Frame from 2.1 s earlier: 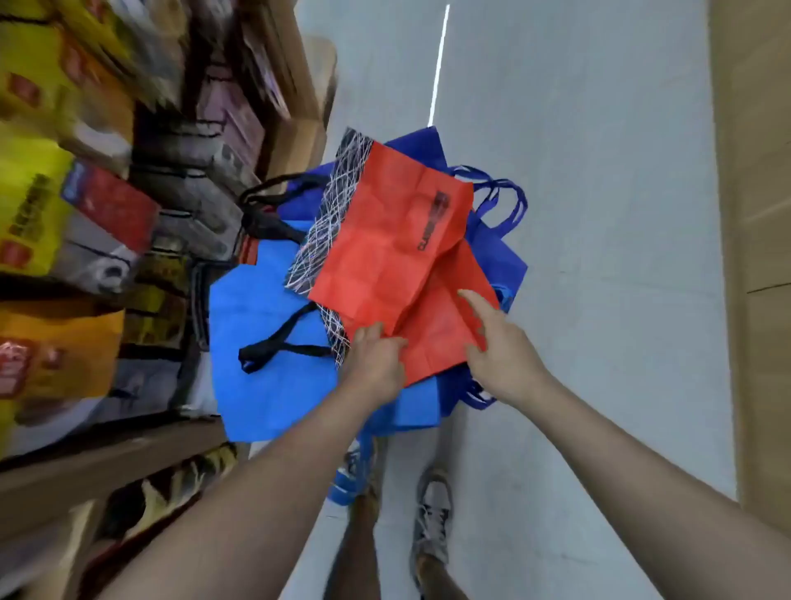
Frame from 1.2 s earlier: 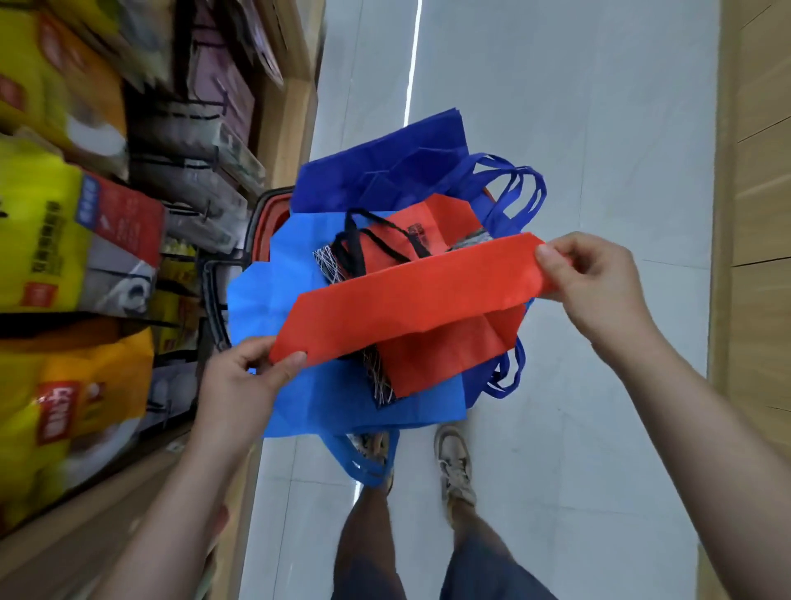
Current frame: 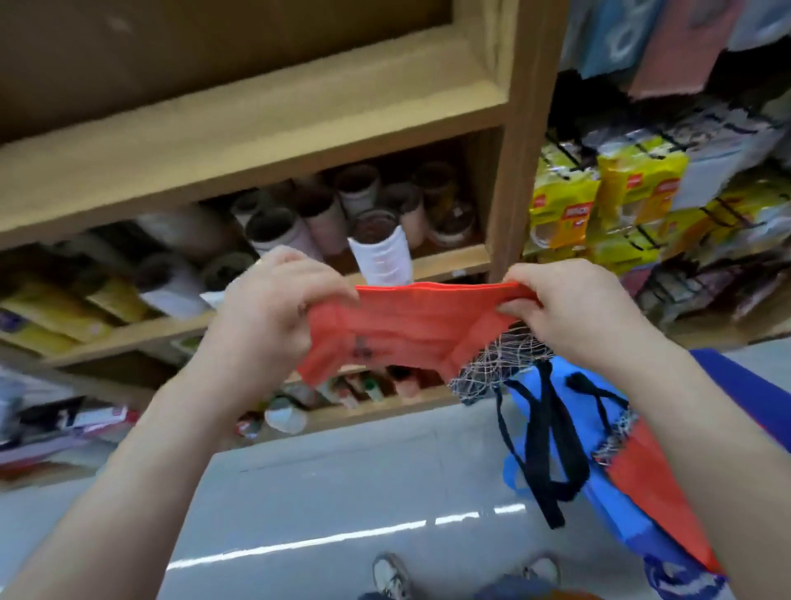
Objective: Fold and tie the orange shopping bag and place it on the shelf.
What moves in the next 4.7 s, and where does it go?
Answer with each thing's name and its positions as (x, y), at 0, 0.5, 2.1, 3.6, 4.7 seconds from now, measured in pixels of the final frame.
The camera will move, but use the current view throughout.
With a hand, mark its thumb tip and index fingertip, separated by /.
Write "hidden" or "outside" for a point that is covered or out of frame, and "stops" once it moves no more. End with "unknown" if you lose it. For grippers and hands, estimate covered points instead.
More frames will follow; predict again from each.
orange shopping bag with black handles: (414, 328) (92, 323) (40, 174) (30, 182) (10, 189)
left hand: (315, 312)/(355, 303) outside/(35, 248) outside outside outside
right hand: (498, 299)/(507, 296) (222, 272)/(222, 266) (52, 109)/(87, 130) (108, 160)/(129, 132) (75, 151)/(103, 110)

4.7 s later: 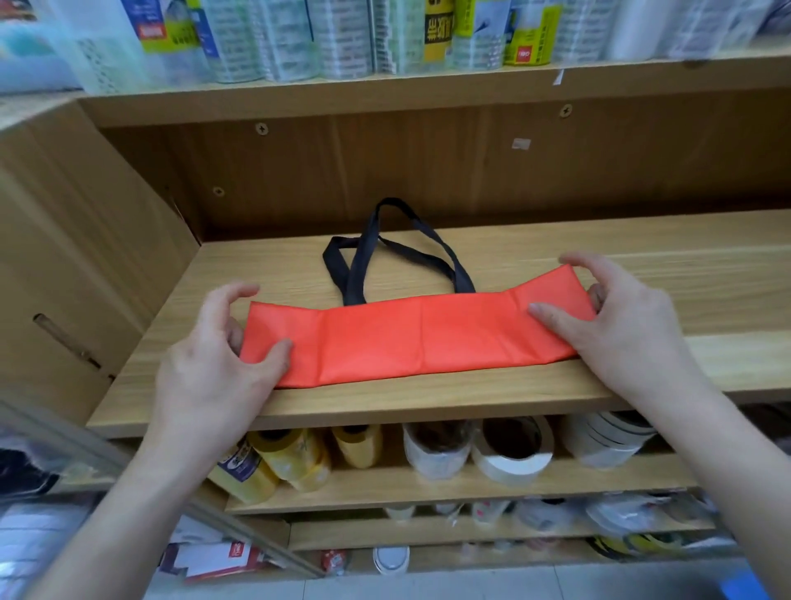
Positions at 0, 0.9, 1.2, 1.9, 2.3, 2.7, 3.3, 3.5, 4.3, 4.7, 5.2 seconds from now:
orange shopping bag with black handles: (418, 334) (409, 355) (422, 307) (414, 339) (399, 323) (396, 318) (414, 321) (416, 330) (458, 325) (460, 324) (452, 356)
left hand: (290, 338)/(264, 288) (352, 395)/(363, 328) (391, 350)/(383, 329) (414, 410)/(421, 358) (376, 342)/(382, 324) (400, 322)/(372, 315) (408, 338)/(386, 313) (392, 361)/(386, 324) (314, 440)/(312, 383) (273, 338)/(352, 321) (345, 237)/(362, 196)
right hand: (527, 302)/(560, 254) (434, 377)/(446, 382) (424, 339)/(440, 311) (401, 312)/(420, 231) (402, 277)/(390, 282) (436, 250)/(414, 267) (383, 335)/(424, 322) (391, 337)/(426, 318) (435, 332)/(452, 315) (435, 324)/(436, 291) (402, 327)/(387, 310)

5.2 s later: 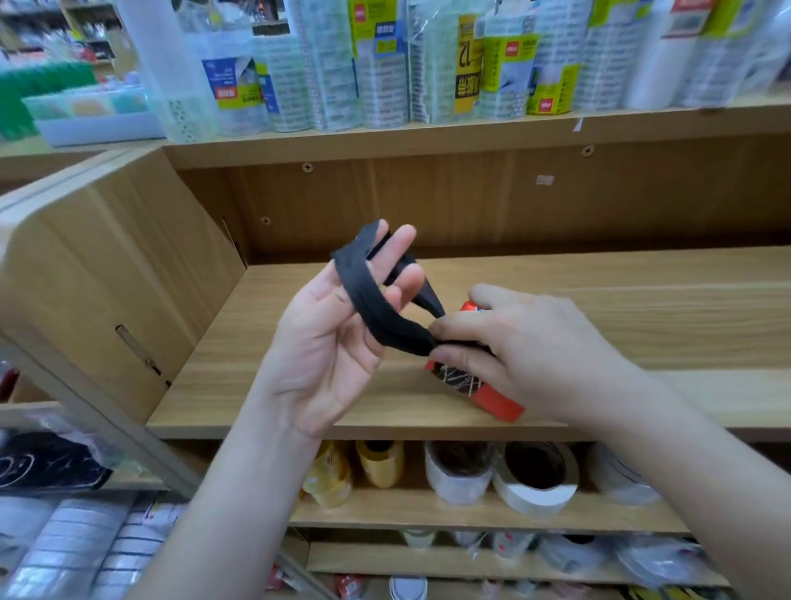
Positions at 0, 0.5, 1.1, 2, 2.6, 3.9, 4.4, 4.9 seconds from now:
orange shopping bag with black handles: (476, 377) (546, 420) (549, 404) (596, 419) (525, 346) (560, 386) (559, 351) (533, 328)
left hand: (384, 269)/(398, 231) (419, 384)/(432, 342) (407, 228)/(470, 220) (407, 239)/(465, 244) (445, 278)/(456, 292) (525, 371)/(509, 365) (414, 173)/(522, 226) (481, 293)/(488, 298)
right hand: (430, 349)/(416, 333) (473, 379)/(484, 401) (475, 355)/(418, 311) (544, 381)/(484, 286) (529, 331)/(526, 312) (530, 350)/(522, 318) (530, 332)/(474, 284) (537, 308)/(544, 283)

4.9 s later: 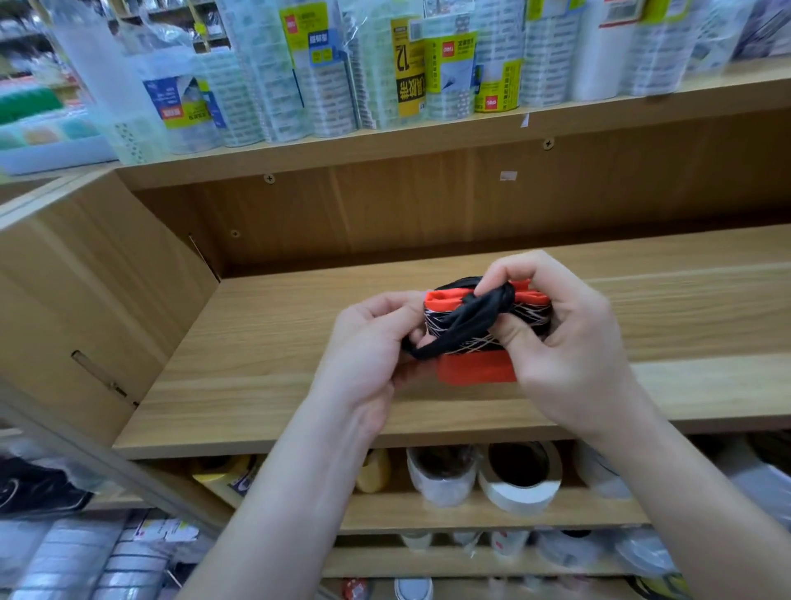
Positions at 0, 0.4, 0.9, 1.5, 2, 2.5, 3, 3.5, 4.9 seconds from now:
orange shopping bag with black handles: (480, 332) (489, 325) (486, 334) (512, 307) (504, 316) outside outside outside outside
left hand: (431, 297)/(437, 303) (447, 313)/(464, 305) (466, 341)/(441, 346) (473, 341)/(462, 379) (516, 363)/(463, 294) (743, 408)/(721, 383) outside outside outside
right hand: (481, 311)/(477, 287) (501, 283)/(505, 262) (475, 331)/(479, 280) (503, 302)/(541, 287) (534, 290)/(541, 243) (755, 415)/outside outside outside outside

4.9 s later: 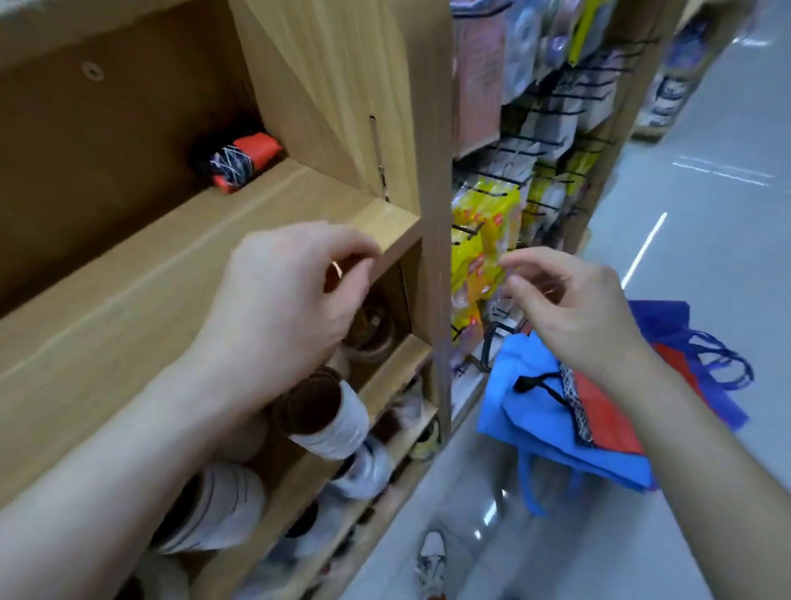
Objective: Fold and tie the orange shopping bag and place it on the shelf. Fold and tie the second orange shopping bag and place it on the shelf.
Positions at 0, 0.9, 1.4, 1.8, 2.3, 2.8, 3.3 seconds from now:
orange shopping bag with black handles: (612, 408) (612, 408) (637, 391) (641, 390) (658, 383) (616, 373) (522, 457)
left hand: (371, 251)/(383, 250) (583, 419)/(579, 417) (594, 418)/(603, 408) (575, 362)/(613, 360) (585, 379)/(553, 367) (575, 364)/(588, 346) (537, 465)/(525, 432)
right hand: (510, 278)/(493, 263) (673, 446)/(675, 427) (628, 448)/(643, 408) (684, 361)/(699, 346) (734, 399)/(729, 399) (673, 385)/(713, 354) (538, 444)/(522, 444)

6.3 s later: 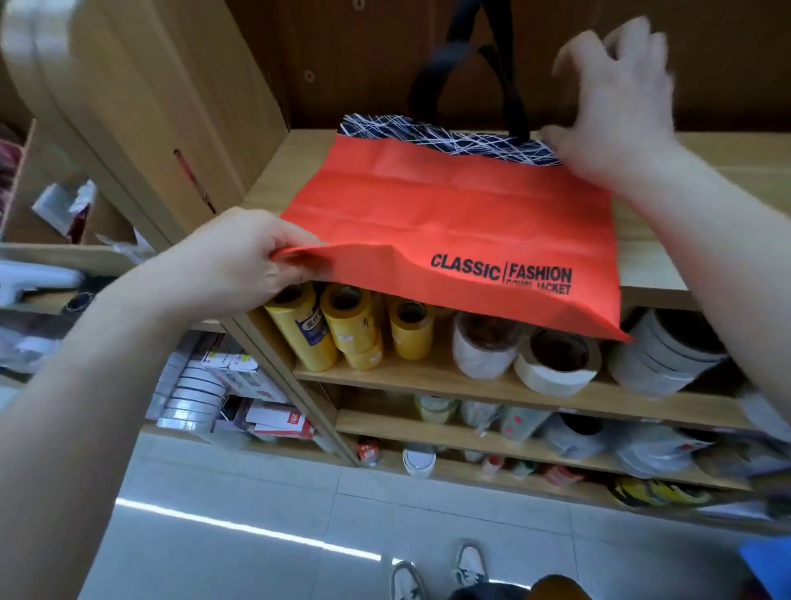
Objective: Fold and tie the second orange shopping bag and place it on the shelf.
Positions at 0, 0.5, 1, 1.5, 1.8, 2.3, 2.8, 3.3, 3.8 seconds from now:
orange shopping bag with black handles: (457, 223) (433, 199) (434, 202) (443, 210) (450, 212) (442, 212) (443, 217) (445, 217) (453, 185)
left hand: (328, 272)/(349, 263) (347, 246)/(357, 195) (296, 272)/(339, 247) (327, 204)/(290, 206) (328, 226)/(351, 207) (314, 226)/(317, 223) (319, 208)/(286, 164) (356, 309)/(373, 236) (438, 221)/(430, 192)
right hand: (545, 133)/(564, 77) (511, 247)/(489, 219) (555, 279)/(528, 254) (561, 210)/(597, 173) (573, 225)/(593, 156) (568, 247)/(549, 244) (559, 192)/(601, 158) (455, 224)/(438, 207) (461, 207)/(493, 263)

